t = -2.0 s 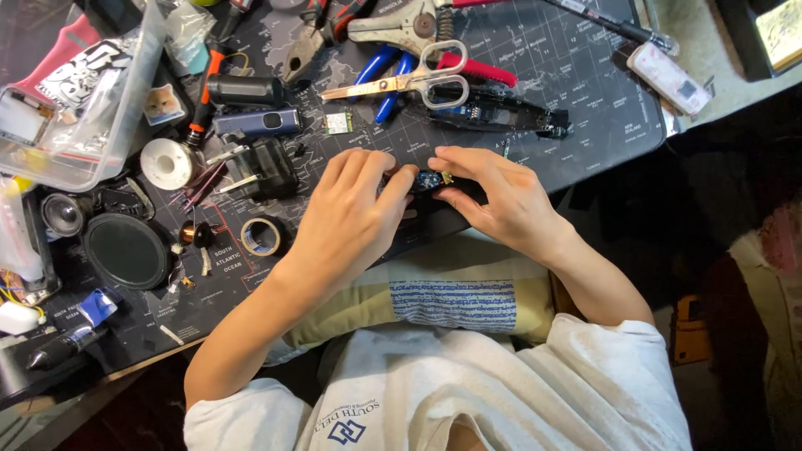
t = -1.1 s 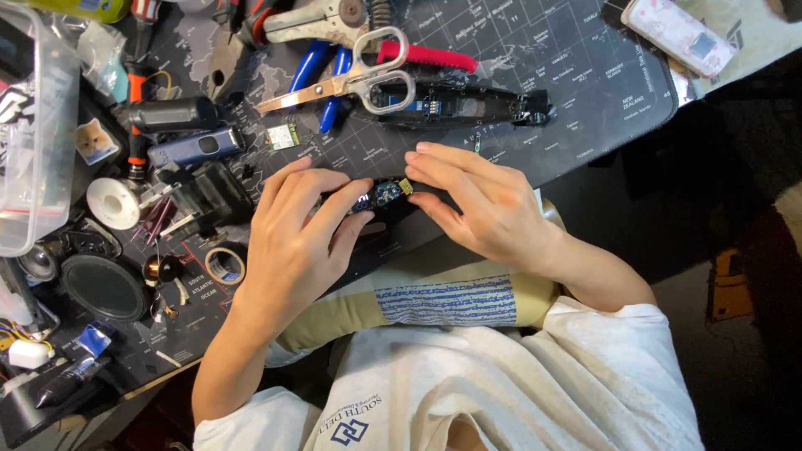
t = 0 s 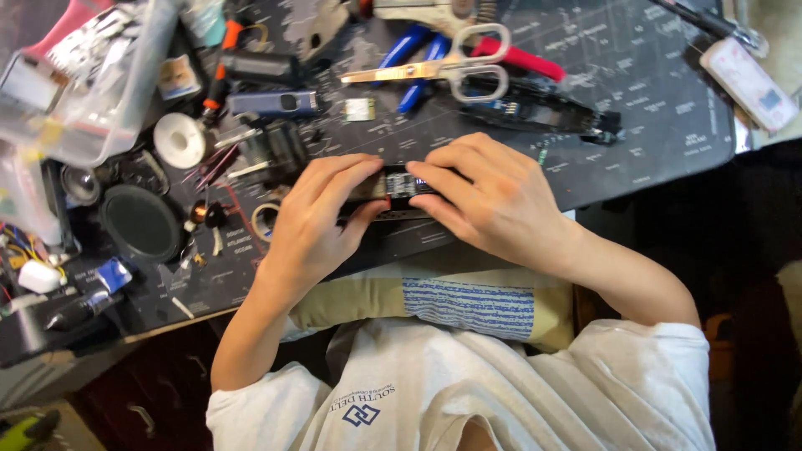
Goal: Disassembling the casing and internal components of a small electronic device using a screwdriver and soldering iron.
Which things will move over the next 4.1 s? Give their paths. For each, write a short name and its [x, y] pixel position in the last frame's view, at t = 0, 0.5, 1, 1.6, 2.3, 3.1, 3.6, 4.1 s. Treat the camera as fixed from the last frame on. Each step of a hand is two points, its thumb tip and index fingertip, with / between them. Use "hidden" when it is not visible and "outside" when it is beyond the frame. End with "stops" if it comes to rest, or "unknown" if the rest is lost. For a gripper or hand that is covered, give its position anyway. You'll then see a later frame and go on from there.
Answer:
circuit board with purple battery: [409, 185] [401, 187] [403, 186] [404, 186] [408, 187] [369, 234] [367, 212] [414, 227]
black plastic casing shell: [539, 113] [539, 113] [539, 113] [539, 113] [539, 113] [539, 113] [547, 120] [561, 116]
black casing half with metal motor: [371, 188] [374, 191] [378, 189] [378, 185] [380, 183] [398, 200] [412, 213] [412, 213]
left hand: [386, 196]/[376, 161] [378, 196]/[371, 171] [378, 192]/[373, 171] [381, 192]/[373, 176] [383, 194]/[374, 173] [375, 247]/[368, 225] [364, 223]/[361, 198] [419, 240]/[415, 208]
right hand: [409, 196]/[415, 164] [409, 192]/[412, 175] [409, 188]/[411, 170] [417, 187]/[411, 170] [411, 194]/[410, 173] [374, 254]/[379, 193] [552, 145]/[552, 92] [583, 148]/[569, 111]

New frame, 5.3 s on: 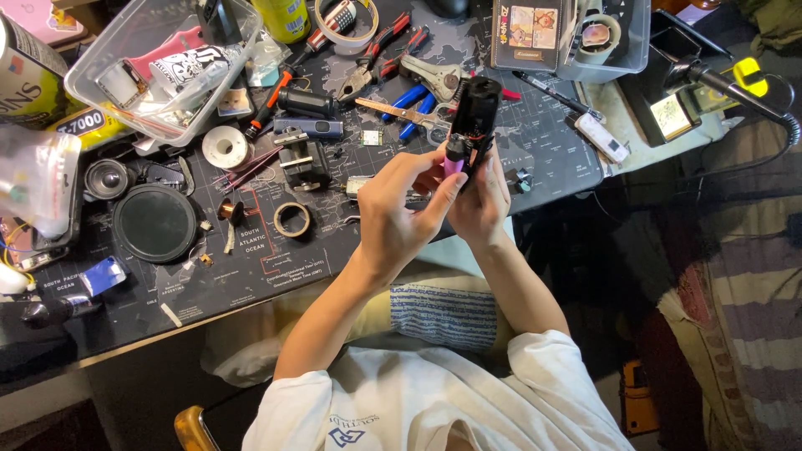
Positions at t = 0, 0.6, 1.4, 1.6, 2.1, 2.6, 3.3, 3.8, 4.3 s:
circuit board with purple battery: [455, 158] [444, 162] [440, 166] [436, 167] [430, 184] [427, 191] [440, 185] [447, 168] [446, 176]
black plastic casing shell: [475, 123] [466, 126] [467, 129] [468, 132] [493, 116] [505, 124] [486, 122] [476, 132] [473, 138]
left hand: [461, 172]/[447, 158] [447, 174]/[437, 159] [440, 181]/[436, 164] [438, 183]/[433, 165] [429, 194]/[430, 173] [427, 198]/[426, 180] [441, 199]/[436, 175] [446, 179]/[439, 160] [447, 188]/[439, 165]
right hand: [481, 162]/[468, 116] [473, 161]/[465, 119] [472, 167]/[464, 127] [475, 168]/[466, 129] [494, 160]/[471, 139] [476, 171]/[466, 172] [478, 170]/[546, 106] [471, 180]/[519, 105] [467, 187]/[516, 106]

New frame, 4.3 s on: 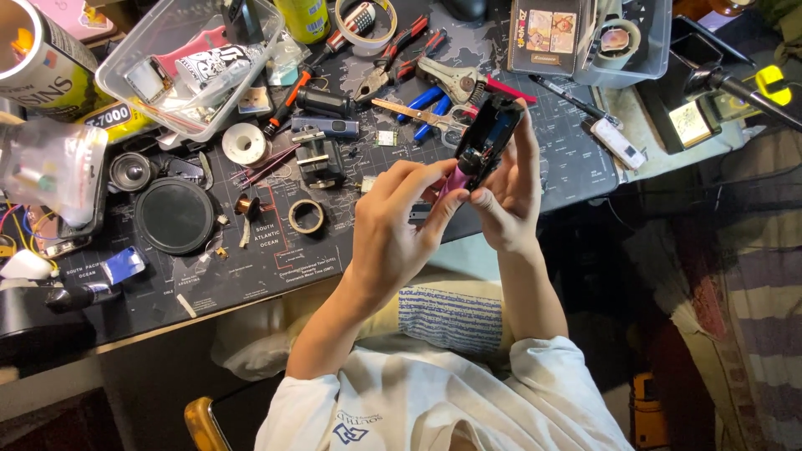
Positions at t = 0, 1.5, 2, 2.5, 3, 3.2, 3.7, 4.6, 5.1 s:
circuit board with purple battery: [460, 175] [414, 169] [409, 174] [408, 176] hidden hidden hidden hidden hidden
black plastic casing shell: [487, 139] [421, 131] [425, 138] [424, 133] [344, 182] [345, 198] [345, 206] [352, 217] [347, 208]
left hand: [460, 188]/[453, 164] [413, 187]/[409, 143] [413, 187]/[407, 149] [413, 190]/[398, 147] [348, 219]/[378, 179] [353, 233]/[379, 203] [359, 227]/[385, 206] [351, 233]/[376, 204] [356, 250]/[379, 217]
right hand: [480, 187]/[532, 107] [431, 173]/[440, 140] [411, 174]/[421, 157] [417, 168]/[415, 151] [445, 186]/[433, 152] [416, 205]/[404, 170] [331, 238]/[341, 151] [318, 236]/[336, 173] [357, 261]/[385, 158]

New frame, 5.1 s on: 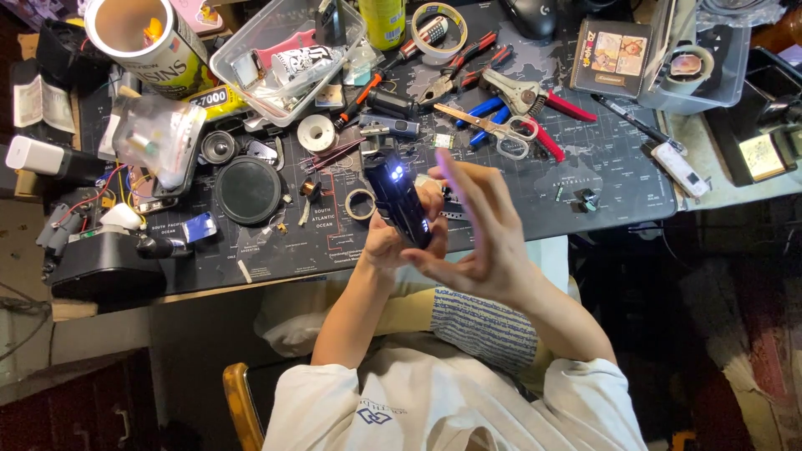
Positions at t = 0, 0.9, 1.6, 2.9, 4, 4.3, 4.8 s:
circuit board with purple battery: hidden [492, 234] [501, 206] [494, 201] [488, 203] hidden hidden
black plastic casing shell: [400, 200] [520, 214] [523, 196] [520, 196] [523, 187] [519, 179] [490, 170]
left hand: [402, 240]/[428, 212] [501, 236]/[504, 207] [513, 197]/[510, 185] [499, 193]/[508, 189] [502, 209]/[501, 187] [491, 207]/[483, 194] [470, 193]/[463, 195]
right hand: [405, 245]/[445, 153] [594, 185]/[607, 141] [590, 167]/[587, 150] [641, 148]/[624, 146] [549, 210]/[591, 144] [515, 187]/[568, 124] [481, 172]/[549, 112]

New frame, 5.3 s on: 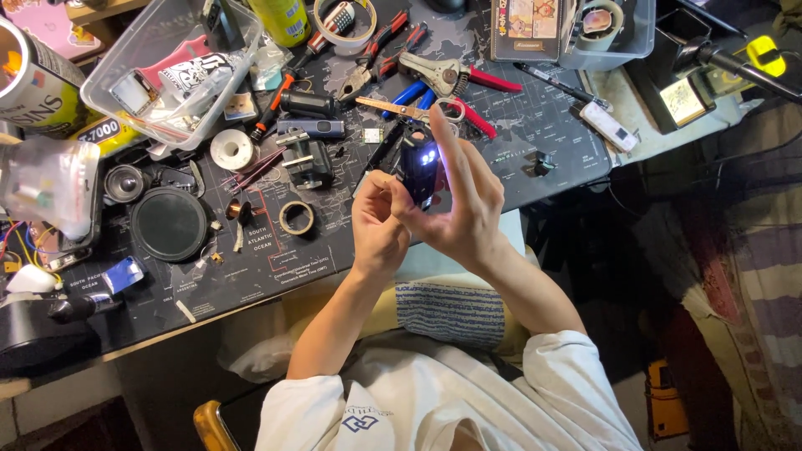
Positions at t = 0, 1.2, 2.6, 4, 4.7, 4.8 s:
black plastic casing shell: [419, 169] [454, 178] [443, 177] stops
orange and black screwdriver: [274, 103] [274, 103] [274, 103] [283, 90] [271, 99] [250, 71]
left hand: [400, 190]/[397, 194] [434, 201]/[438, 184] [368, 308]/[374, 305] [306, 351]/[307, 337] [215, 142]/[151, 105] [221, 139]/[150, 110]
right hand: [393, 178]/[436, 110] [557, 85]/[547, 76] [707, 22]/[644, 26] [301, 68]/[292, 57] [308, 95]/[308, 68] [299, 61]/[306, 35]

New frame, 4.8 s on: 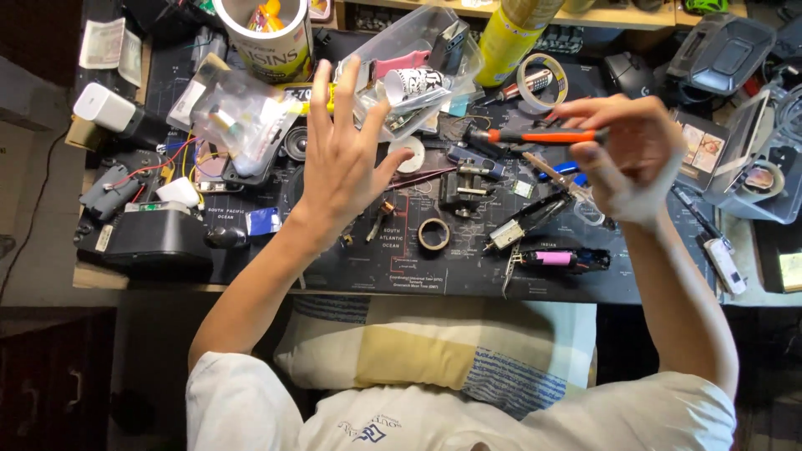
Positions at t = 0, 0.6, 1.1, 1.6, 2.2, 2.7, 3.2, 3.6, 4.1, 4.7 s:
orange and black screwdriver: [539, 137] [530, 68] [466, 35] [417, 25] [421, 104] [430, 109] [436, 119] [372, 89] hidden hidden
clear plastic container of parts: [414, 73] [371, 73] [357, 148] [325, 233] [354, 272] [335, 300] [353, 281] [355, 262] [352, 270] [352, 270]
yellow T-7000 glue tube: [298, 96] [298, 96] [298, 96] [298, 96] [298, 96] [298, 96] [298, 96] [315, 93] [310, 75] [207, 127]
left hand: [413, 151]/[382, 109] [367, 134]/[342, 136] [339, 213]/[311, 213] [283, 313]/[268, 294] [309, 334]/[293, 319] [280, 368]/[272, 339] [302, 343]/[289, 304] [319, 294]/[307, 278] [331, 334]/[303, 300] [280, 354]/[270, 311]
right hand: [576, 143]/[590, 124] [500, 60]/[504, 63] [489, 37]/[445, 13] [420, 34]/[399, 17] [421, 125]/[412, 101] [431, 136]/[425, 97] [433, 129]/[422, 106] [355, 121]/[343, 67] [351, 88]/[344, 55] [274, 196]/[247, 121]

